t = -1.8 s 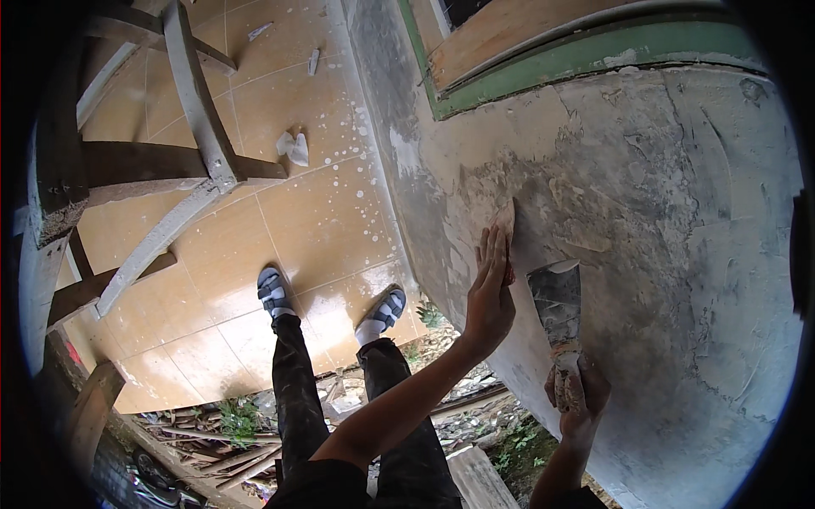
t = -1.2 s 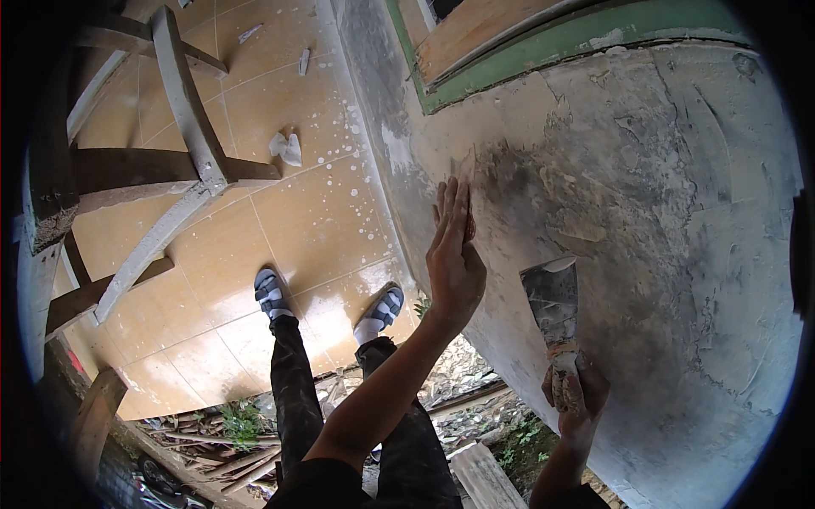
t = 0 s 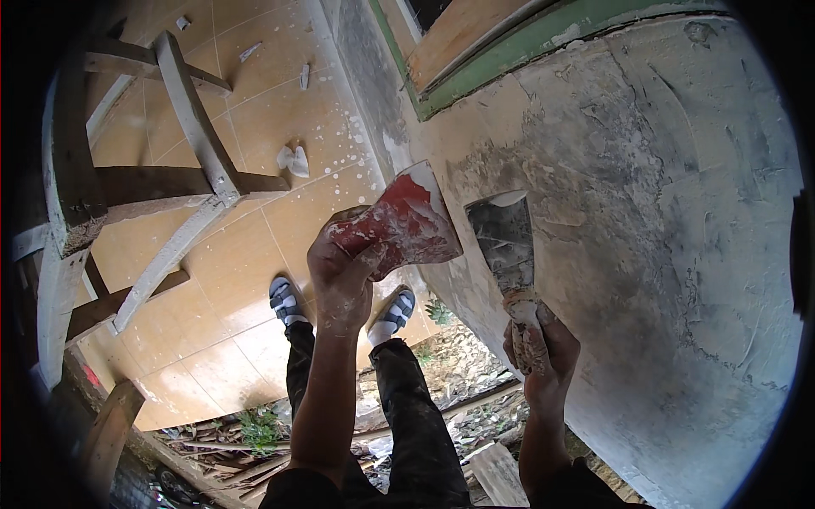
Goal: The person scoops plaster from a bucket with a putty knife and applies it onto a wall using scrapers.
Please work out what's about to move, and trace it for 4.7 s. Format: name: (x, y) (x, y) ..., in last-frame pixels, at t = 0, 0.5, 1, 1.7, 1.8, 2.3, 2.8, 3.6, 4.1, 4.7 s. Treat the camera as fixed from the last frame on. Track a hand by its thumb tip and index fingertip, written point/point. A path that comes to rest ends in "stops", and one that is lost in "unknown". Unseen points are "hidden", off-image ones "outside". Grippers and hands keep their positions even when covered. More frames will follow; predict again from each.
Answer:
red plastic scraper: (405, 225) (304, 283) (332, 234) (457, 144) (484, 127) (515, 141) (551, 175) (491, 153) (508, 167) (553, 269)
metal putty knife: (513, 270) (412, 230) (477, 267) (583, 343) (588, 344) (581, 350) (586, 351) (588, 363) (588, 377) (581, 396)
left hand: (375, 254)/(368, 213) (289, 311)/(277, 271) (325, 260)/(320, 230) (464, 195)/(456, 144) (485, 182)/(475, 123) (514, 203)/(525, 145) (530, 233)/(560, 182) (482, 191)/(479, 137) (503, 219)/(509, 169) (527, 325)/(556, 281)
right hand: (535, 325)/(519, 308) (425, 276)/(430, 281) (483, 313)/(483, 297) (587, 381)/(575, 370) (589, 385)/(579, 376) (579, 387)/(572, 373) (589, 387)/(578, 373) (586, 400)/(576, 384) (590, 417)/(578, 402) (585, 433)/(573, 418)

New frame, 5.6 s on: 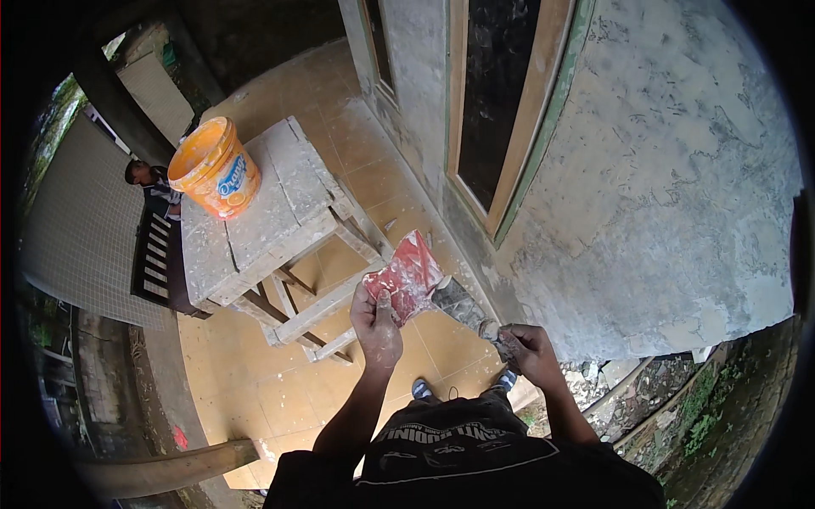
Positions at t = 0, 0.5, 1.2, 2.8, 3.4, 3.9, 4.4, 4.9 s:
red plastic scraper: (406, 276) (367, 302) (312, 214) (140, 266) stops
metal putty knife: (472, 317) (421, 262) (382, 207) (286, 170) (287, 112) (204, 164) (194, 172) (189, 166)
left hand: (387, 293)/(386, 279) (342, 306)/(347, 290) (292, 230)/(291, 216) (127, 288)/(122, 279) stops
right hand: (502, 333)/(495, 342) (442, 298)/(442, 299) (413, 226)/(402, 230) (303, 189)/(300, 173) (289, 129)/(295, 118) (212, 147)/(221, 152) (167, 196)/(177, 203) (195, 152)/(205, 160)

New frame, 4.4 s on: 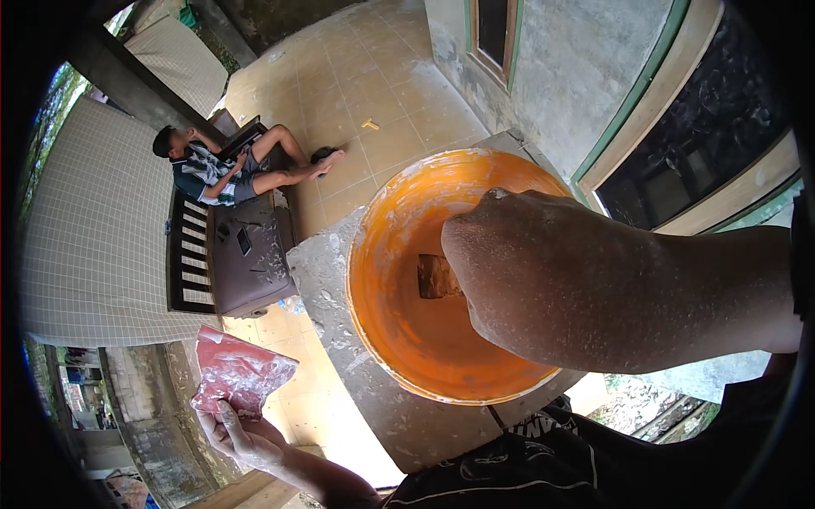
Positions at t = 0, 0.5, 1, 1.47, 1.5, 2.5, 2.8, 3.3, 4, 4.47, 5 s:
red plastic scraper: (238, 374) (241, 373) (256, 369) (289, 397) (301, 399) outside outside outside outside outside outside
metal putty knife: (439, 276) (447, 279) (492, 262) (573, 291) (580, 309) outside outside outside outside outside outside
left hand: (218, 408)/(204, 394) (220, 407)/(202, 389) (235, 395)/(224, 377) (278, 421)/(264, 391) (286, 424)/(272, 392) outside/(584, 508) outside outside outside (502, 506)/outside (534, 508)/(555, 503)
right hand: (373, 357)/(399, 358) (496, 256)/(516, 276) (586, 246)/(575, 237) (626, 341)/(599, 306) (625, 353)/(599, 319) outside outside outside outside outside outside

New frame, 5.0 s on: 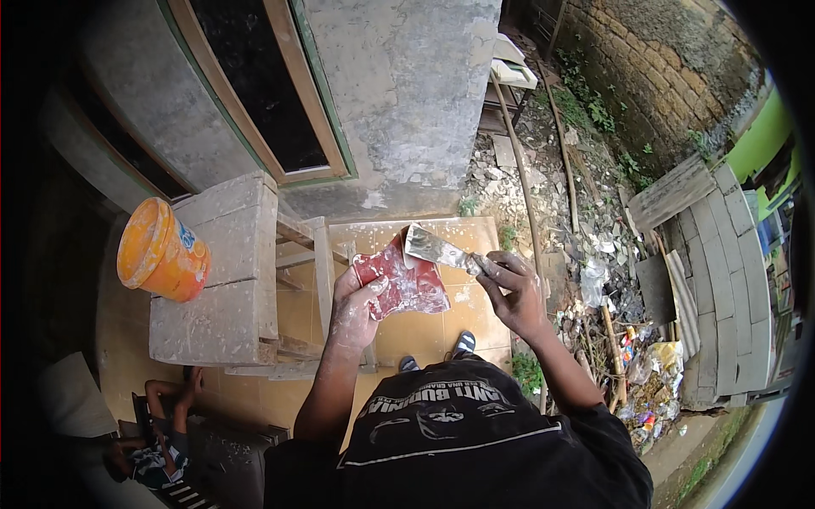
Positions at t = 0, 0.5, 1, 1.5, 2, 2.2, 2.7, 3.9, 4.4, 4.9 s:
red plastic scraper: (402, 277) (409, 227) (414, 218) (455, 246) (454, 236) (469, 250) (464, 251) (427, 192) (384, 170) (359, 173)
metal putty knife: (453, 257) (470, 264) (481, 245) (495, 234) (510, 254) (511, 248) (514, 243) (462, 191) (404, 148) (377, 154)
left hand: (383, 281)/(387, 260) (405, 248)/(400, 226) (411, 237)/(406, 219) (445, 254)/(444, 237) (453, 248)/(448, 232) (465, 259)/(467, 243) (456, 261)/(453, 248) (429, 204)/(428, 196) (378, 180)/(375, 174) (356, 181)/(347, 178)
right hand: (484, 279)/(480, 263) (499, 276)/(495, 297) (508, 255)/(500, 274) (517, 254)/(515, 243) (534, 259)/(533, 276) (533, 255)/(531, 270) (535, 257)/(528, 264) (486, 191)/(482, 203) (425, 145)/(428, 157) (397, 150)/(390, 145)

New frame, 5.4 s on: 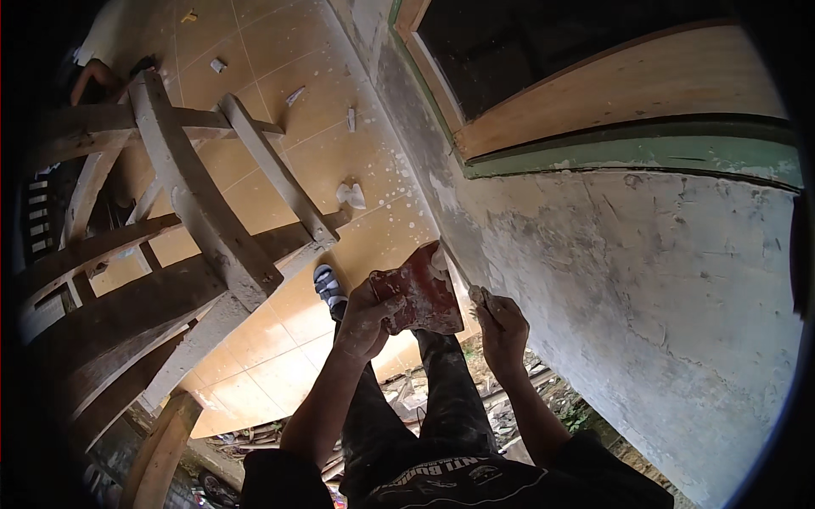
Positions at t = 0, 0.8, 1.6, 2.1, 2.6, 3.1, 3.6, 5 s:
red plastic scraper: (419, 293) (438, 159) (393, 191) (393, 190) (398, 190) (398, 187) (400, 191) (397, 195)
metal putty knife: (470, 288) (528, 266) (433, 168) (449, 147) (456, 157) (456, 158) (450, 158) (462, 156)
left hand: (402, 300)/(405, 278) (438, 177)/(433, 163) (383, 204)/(376, 195) (383, 203)/(377, 195) (385, 205)/(379, 195) (386, 203)/(380, 193) (386, 206)/(381, 195) (385, 210)/(379, 200)
right hand: (484, 311)/(486, 301) (529, 284)/(527, 282) (444, 195)/(449, 176) (446, 177)/(464, 156) (453, 184)/(472, 166) (455, 189)/(474, 169) (447, 187)/(467, 169) (461, 188)/(472, 180)

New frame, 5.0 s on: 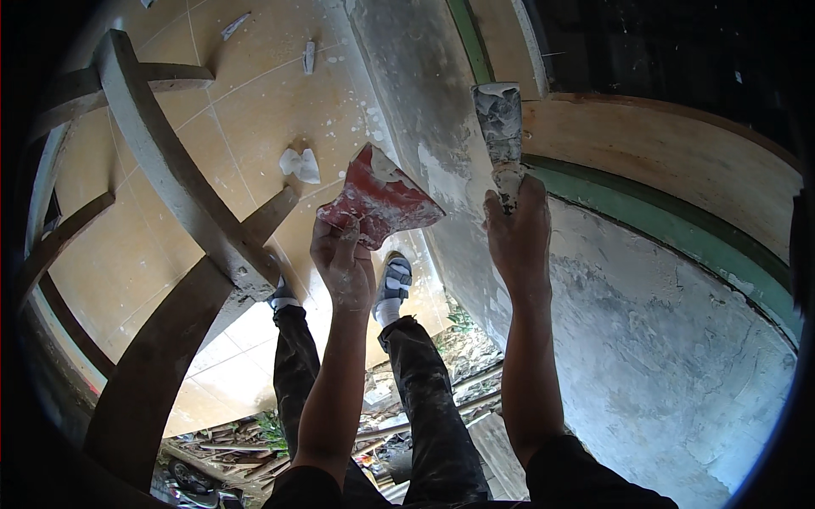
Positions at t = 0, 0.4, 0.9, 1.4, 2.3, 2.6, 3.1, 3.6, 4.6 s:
red plastic scraper: (378, 197) (410, 162) (459, 131) (473, 160) (470, 187) (469, 153) (475, 170) (427, 242) (391, 281)
metal putty knife: (503, 143) (542, 271) (586, 320) (588, 319) (585, 313) (591, 314) (588, 312) (477, 300) (462, 266)
left hand: (357, 224)/(346, 206) (406, 188)/(396, 169) (456, 163)/(457, 137) (464, 190)/(478, 164) (457, 213)/(464, 187) (472, 192)/(474, 161) (477, 214)/(477, 184) (410, 268)/(402, 250) (370, 299)/(367, 275)
right hand: (495, 198)/(512, 186) (526, 308)/(538, 300) (550, 354)/(562, 338) (552, 355)/(563, 339) (553, 349)/(563, 337) (555, 347)/(563, 330) (553, 347)/(564, 340) (483, 331)/(494, 320) (476, 307)/(483, 295)

